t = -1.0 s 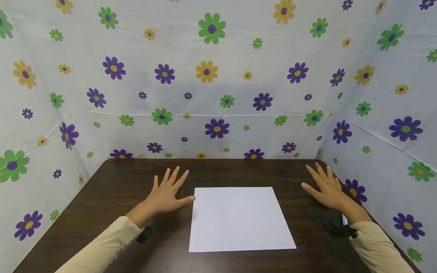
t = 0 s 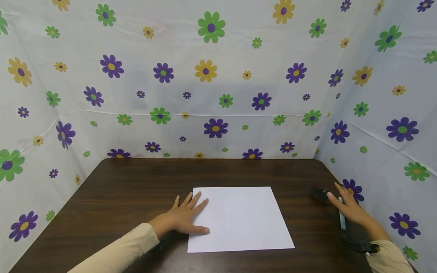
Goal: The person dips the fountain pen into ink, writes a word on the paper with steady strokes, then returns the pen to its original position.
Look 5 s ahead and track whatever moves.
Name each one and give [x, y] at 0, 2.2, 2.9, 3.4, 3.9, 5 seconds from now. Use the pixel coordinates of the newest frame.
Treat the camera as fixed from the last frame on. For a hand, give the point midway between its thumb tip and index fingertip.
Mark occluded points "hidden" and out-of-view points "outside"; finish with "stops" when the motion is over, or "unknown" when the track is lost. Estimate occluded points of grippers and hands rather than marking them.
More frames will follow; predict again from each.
light blue fountain pen: [341, 214] [340, 211] [340, 202] [340, 194] [352, 191] [345, 192]
right hand: [336, 189] [343, 208] unknown

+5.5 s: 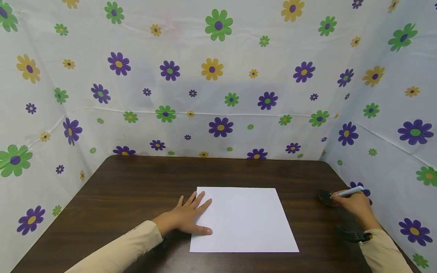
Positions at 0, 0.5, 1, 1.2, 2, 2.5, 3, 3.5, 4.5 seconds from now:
light blue fountain pen: [348, 192] [345, 190] [349, 193] [347, 192] [348, 192] [345, 192] [348, 190] [314, 183] [253, 196]
right hand: [337, 199] [337, 199] [343, 202] [341, 202] [343, 200] [339, 201] [336, 195] [298, 185] [239, 204]

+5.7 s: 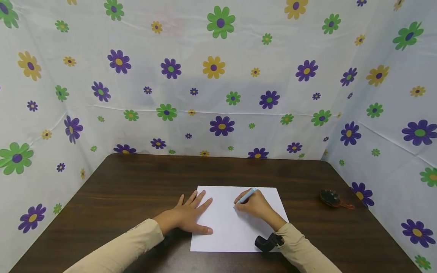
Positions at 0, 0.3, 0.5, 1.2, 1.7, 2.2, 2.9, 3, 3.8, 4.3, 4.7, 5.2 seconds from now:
light blue fountain pen: [245, 196] [245, 197] [247, 197] [255, 196] [262, 196] [264, 196] [262, 191] [259, 191] [255, 192] [255, 196] [254, 200] [253, 205]
right hand: [235, 207] [236, 207] [237, 208] [246, 207] [252, 206] [255, 207] [250, 200] [249, 199] [245, 200] [246, 203] [246, 208] [244, 214]

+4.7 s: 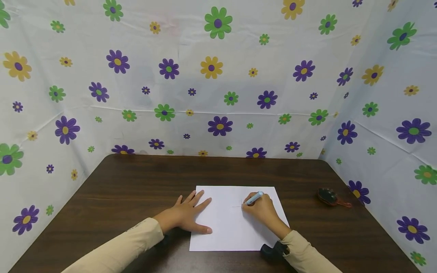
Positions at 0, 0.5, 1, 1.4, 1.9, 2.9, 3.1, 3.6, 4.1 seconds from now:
light blue fountain pen: [253, 199] [251, 205] [248, 210] [247, 211] [255, 202] [255, 202] [256, 203] [260, 206] [264, 209]
right hand: [244, 208] [243, 213] [239, 220] [239, 221] [244, 211] [246, 210] [248, 212] [252, 216] [255, 220]

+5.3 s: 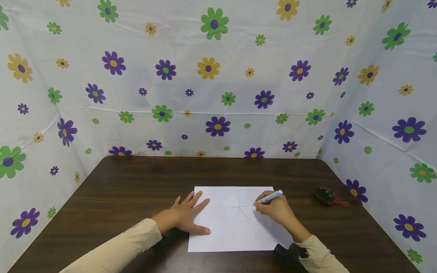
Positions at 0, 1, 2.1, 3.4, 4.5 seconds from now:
light blue fountain pen: [269, 198] [324, 191] [335, 198] [341, 215] hidden
right hand: [256, 206] [311, 189] [339, 185] [348, 210] unknown

